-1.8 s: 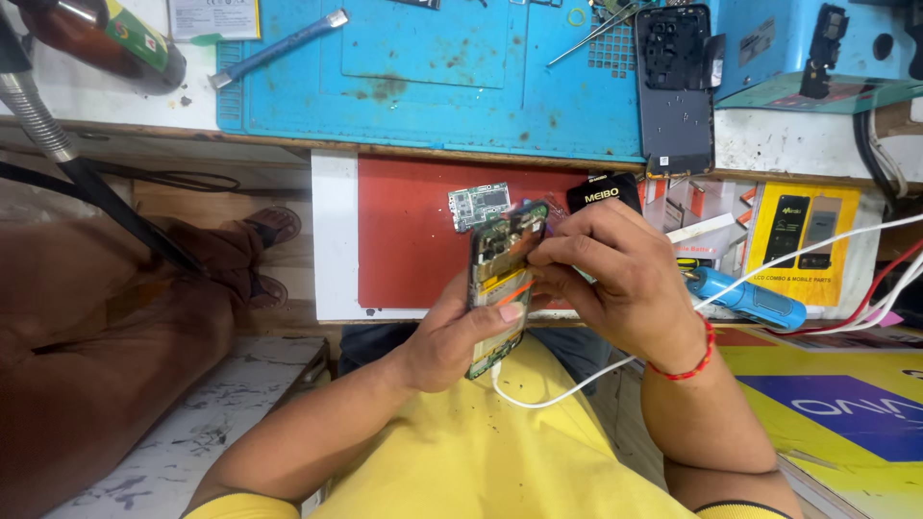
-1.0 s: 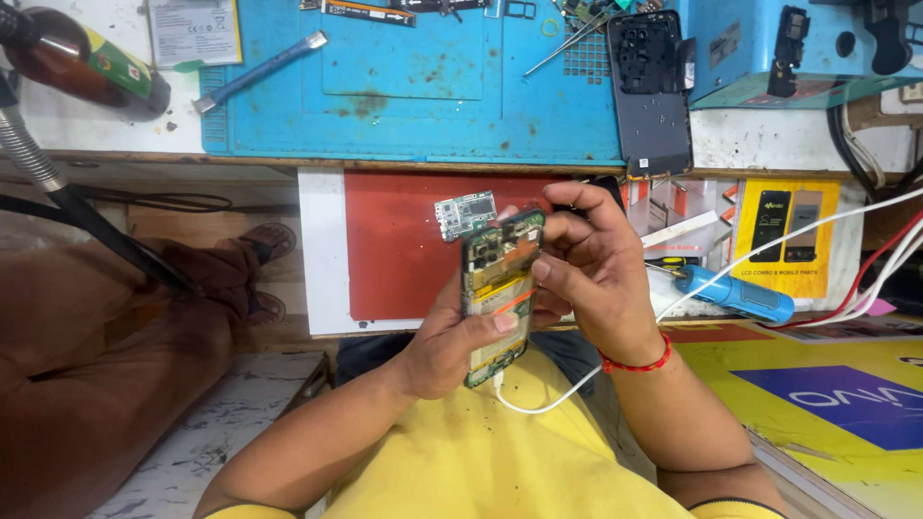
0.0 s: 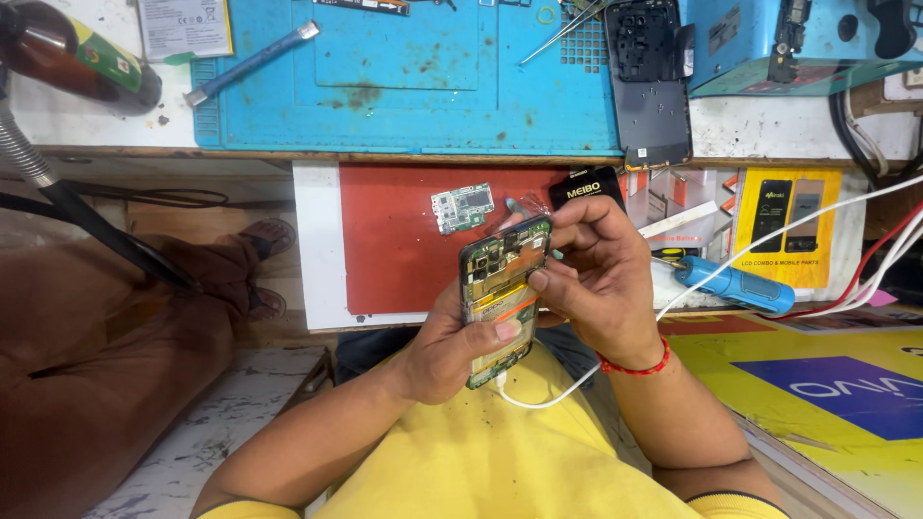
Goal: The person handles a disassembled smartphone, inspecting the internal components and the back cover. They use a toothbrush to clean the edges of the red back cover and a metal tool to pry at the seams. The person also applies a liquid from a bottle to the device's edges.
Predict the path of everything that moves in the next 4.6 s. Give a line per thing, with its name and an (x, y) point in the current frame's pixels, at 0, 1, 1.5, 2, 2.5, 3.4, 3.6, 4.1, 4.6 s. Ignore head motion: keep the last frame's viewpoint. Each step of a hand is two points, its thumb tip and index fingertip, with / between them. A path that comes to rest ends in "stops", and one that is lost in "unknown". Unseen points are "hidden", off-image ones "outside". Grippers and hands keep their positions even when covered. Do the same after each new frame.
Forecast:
disassembled black smartphone with orange rubber band and charging cable: (502, 300) (504, 291) (470, 248) (473, 252) (461, 204) (465, 199) (455, 201) (458, 221) (472, 258)
left hand: (510, 327)/(541, 264) (508, 306)/(533, 245) (467, 257)/(480, 209) (452, 233)/(480, 161) (468, 166)/(448, 135) (478, 153)/(450, 124) (466, 150)/(438, 124) (462, 190)/(448, 137) (469, 234)/(461, 165)
right hand: (537, 275)/(559, 221) (535, 255)/(561, 208) (497, 325)/(517, 263) (493, 309)/(495, 269) (506, 251)/(505, 212) (509, 233)/(505, 203) (505, 239)/(496, 209) (504, 265)/(506, 239) (511, 247)/(501, 249)

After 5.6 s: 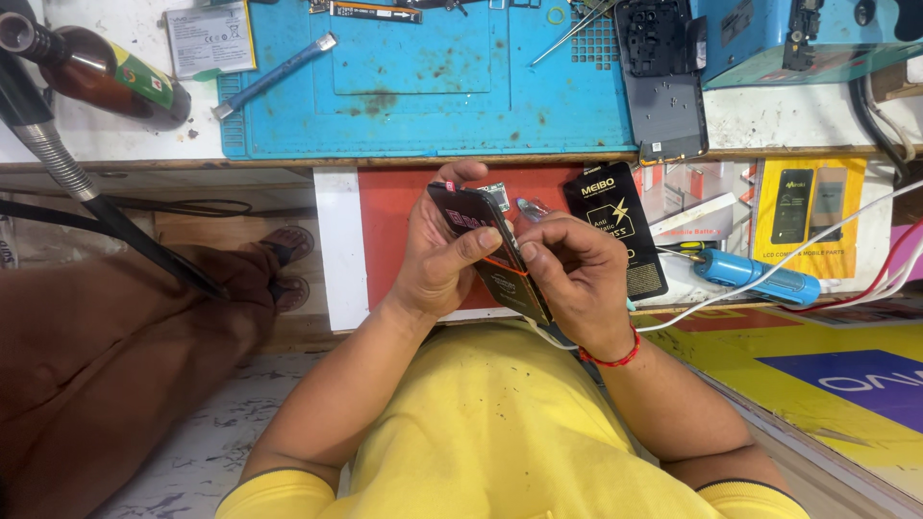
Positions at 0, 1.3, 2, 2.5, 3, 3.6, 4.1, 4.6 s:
left hand: (493, 233)/(481, 170) (504, 240)/(492, 179) stops

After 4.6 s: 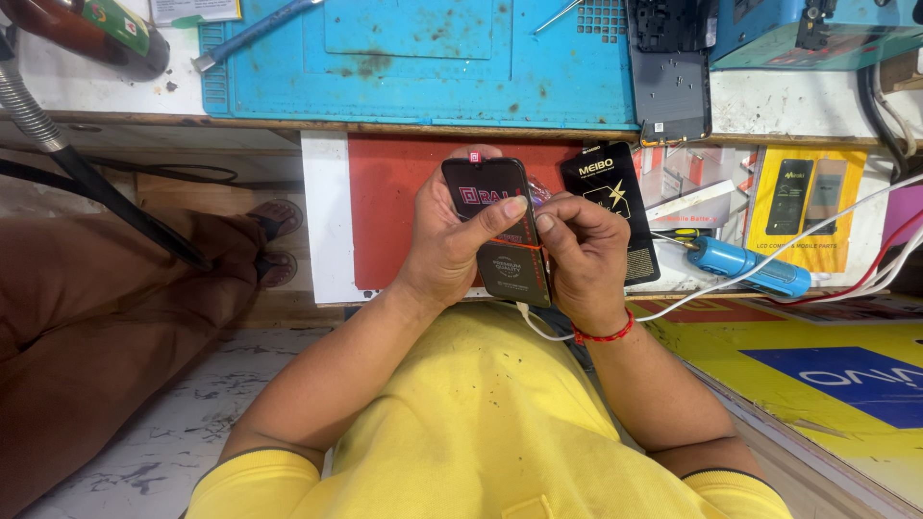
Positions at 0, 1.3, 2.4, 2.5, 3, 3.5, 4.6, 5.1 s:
disassembled black smartphone with orange rubber band and charging cable: (500, 234) (501, 232) (502, 232) (504, 234) (503, 233) (503, 233) (520, 188) (484, 238)
left hand: (515, 204)/(499, 160) (517, 205)/(501, 162) (515, 203)/(500, 161) (516, 203)/(501, 161) (519, 206)/(506, 165) (518, 203)/(503, 164) (493, 188)/(477, 121) (507, 274)/(518, 171)
right hand: (540, 219)/(533, 224) (541, 222)/(536, 228) (542, 219)/(536, 227) (542, 219)/(537, 225) (543, 221)/(537, 227) (545, 218)/(538, 225) (531, 234)/(536, 204) (555, 232)/(563, 215)

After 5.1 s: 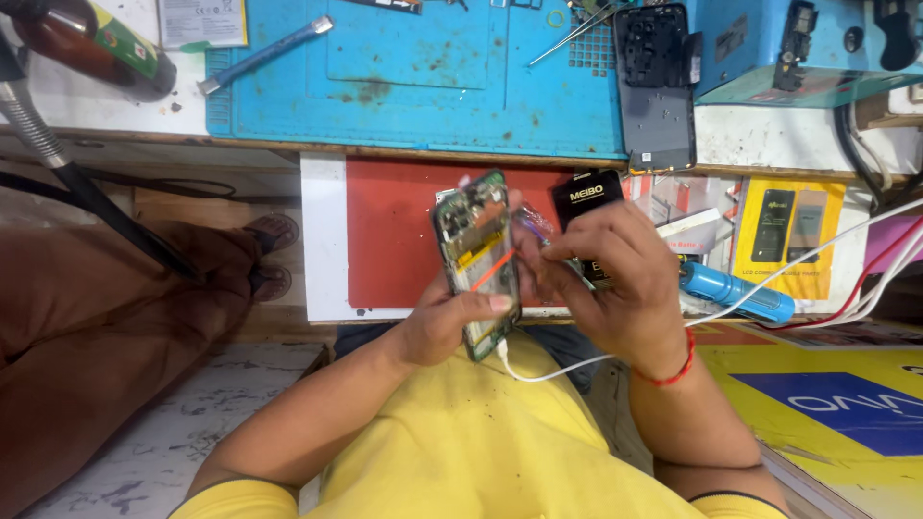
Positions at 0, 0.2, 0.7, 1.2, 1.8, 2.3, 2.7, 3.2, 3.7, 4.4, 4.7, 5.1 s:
disassembled black smartphone with orange rubber band and charging cable: (480, 265) (498, 280) (514, 288) (518, 286) (531, 283) (531, 285) (525, 281) (471, 216) (492, 200) (461, 30) outside outside
left hand: (502, 301)/(514, 201) (516, 325)/(542, 241) (534, 334)/(558, 292) (535, 329)/(559, 281) (549, 329)/(573, 273) (548, 332)/(569, 251) (539, 331)/(560, 237) (467, 215)/(440, 159) (464, 209)/(486, 191) (438, 60)/(443, 33) outside outside
right hand: (549, 261)/(557, 245) (545, 260)/(542, 246) (555, 269)/(557, 257) (552, 263)/(556, 249) (562, 258)/(582, 239) (565, 249)/(582, 193) (557, 246)/(595, 202) (502, 288)/(508, 239) (545, 241)/(546, 196) (562, 278)/(600, 246) (531, 289)/(560, 266) (529, 294)/(555, 271)

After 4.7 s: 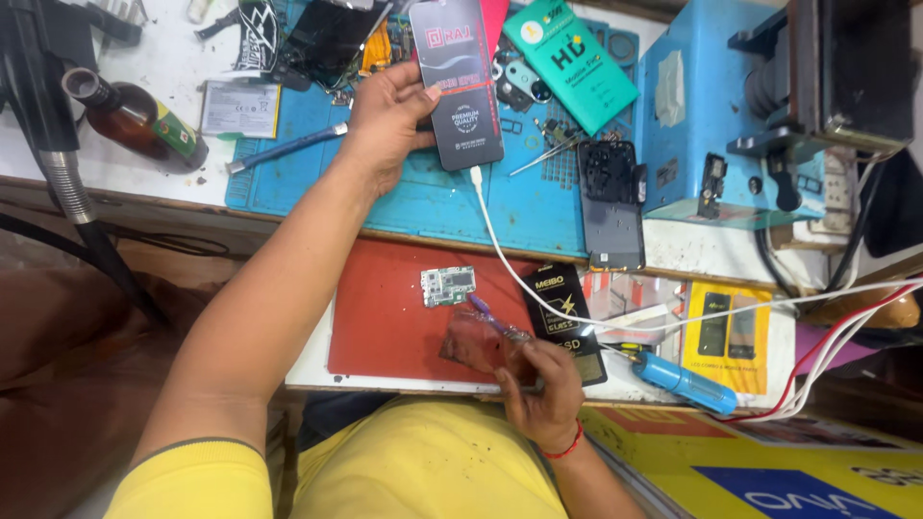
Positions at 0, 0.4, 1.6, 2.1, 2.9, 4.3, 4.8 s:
disassembled black smartphone with orange rubber band and charging cable: (457, 84) (471, 87) (537, 81) (535, 81) (493, 78) (427, 111) (427, 111)
left hand: (439, 90)/(448, 72) (452, 104)/(458, 69) (519, 76)/(511, 34) (541, 102)/(505, 37) (479, 105)/(473, 50) (443, 277)/(436, 243) (405, 326)/(396, 305)
right hand: (503, 365)/(530, 345) (501, 369)/(525, 350) (502, 369)/(529, 351) (500, 368)/(523, 348) (496, 366)/(521, 348) (737, 236)/(783, 229) unknown

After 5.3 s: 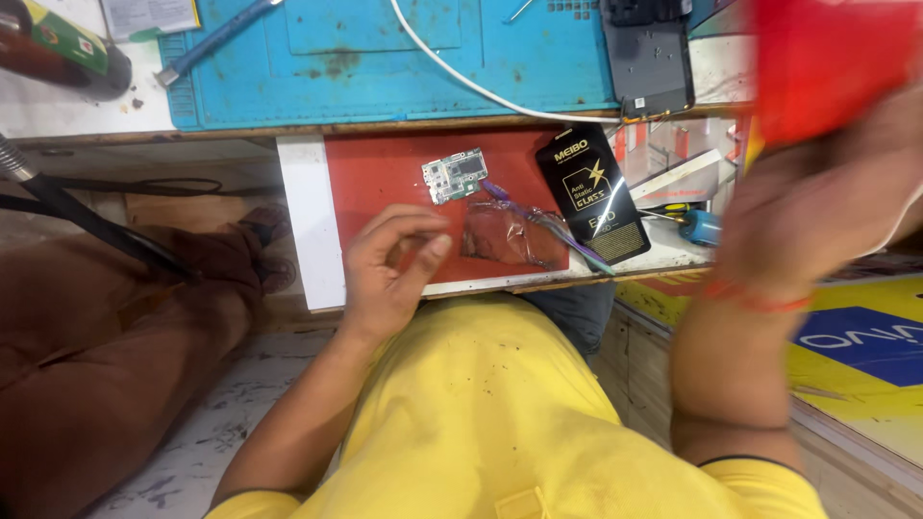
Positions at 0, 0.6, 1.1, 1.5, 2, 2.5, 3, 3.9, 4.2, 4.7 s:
red smartphone: (829, 65) (386, 223) (394, 225) (397, 249) (419, 256) (348, 204) (359, 207) (365, 214) stops
thin clear plastic sheet: (511, 235) (503, 233) (568, 206) (521, 197) (515, 238) (590, 178) (548, 214) (546, 242) (543, 243) (529, 219)
left hand: (442, 244)/(440, 221) (275, 222)/(400, 171) (279, 231)/(411, 177) (298, 237)/(421, 181) (330, 194)/(452, 193) (224, 215)/(367, 145) (241, 221)/(384, 156) (256, 229)/(388, 161) (257, 235)/(390, 162) (269, 219)/(396, 161)
right hand: (895, 106)/(912, 29) (522, 267)/(529, 195) (559, 225)/(547, 218) (506, 217)/(516, 192) (532, 206)/(529, 218) (524, 220)/(515, 202) (498, 224)/(497, 211) (495, 227)/(499, 217) (496, 228)/(503, 219) (486, 232)/(481, 223)

